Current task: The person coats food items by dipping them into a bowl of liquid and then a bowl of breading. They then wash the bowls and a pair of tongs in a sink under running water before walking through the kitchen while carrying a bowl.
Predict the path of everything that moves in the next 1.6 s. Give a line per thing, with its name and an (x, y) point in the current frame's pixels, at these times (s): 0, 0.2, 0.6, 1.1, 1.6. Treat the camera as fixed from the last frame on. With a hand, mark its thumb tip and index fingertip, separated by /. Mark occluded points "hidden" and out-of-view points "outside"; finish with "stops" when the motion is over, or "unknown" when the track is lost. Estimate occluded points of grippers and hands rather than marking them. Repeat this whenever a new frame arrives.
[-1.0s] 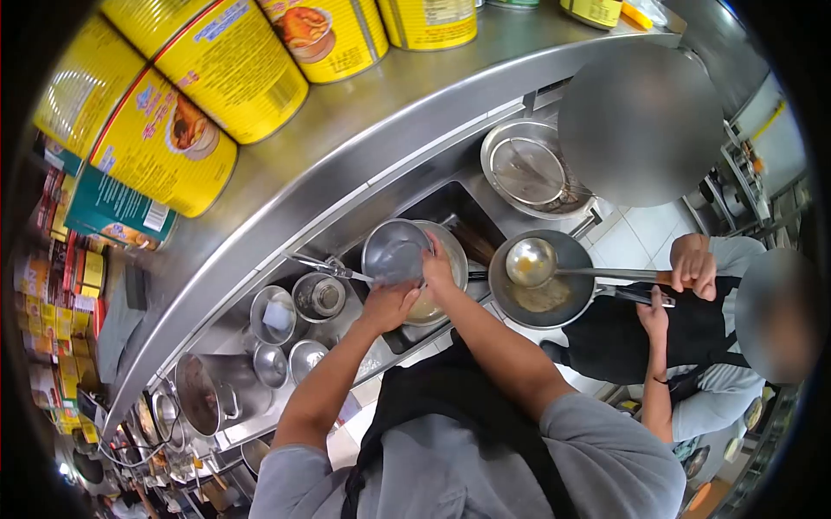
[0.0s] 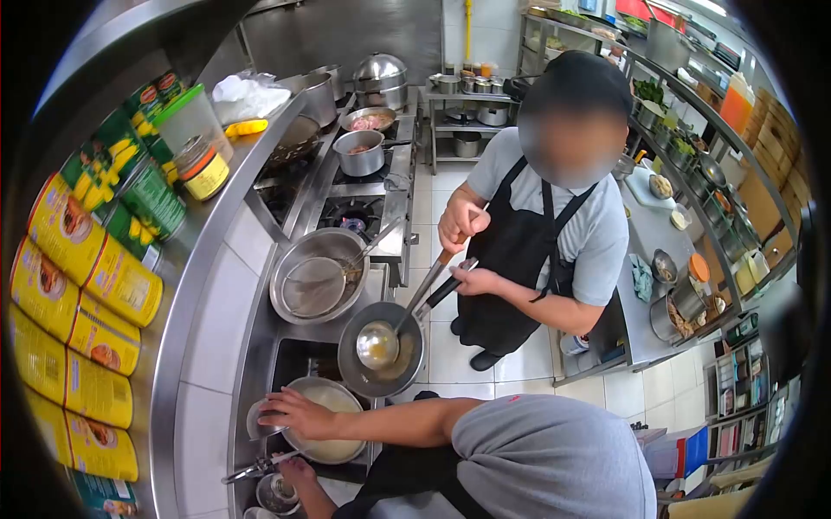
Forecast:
shallow stainless steel bowl: (264, 418) (285, 435) (349, 458) (401, 398) (417, 448)
left hand: (277, 457)/(280, 451) (304, 459)/(306, 460) (344, 512)/(339, 513) (343, 513)/(334, 514) (296, 472)/(295, 470)
right hand: (293, 424)/(265, 420) (297, 432)/(282, 428) (367, 444)/(342, 426) (456, 295)/(455, 278) (449, 428)/(418, 408)

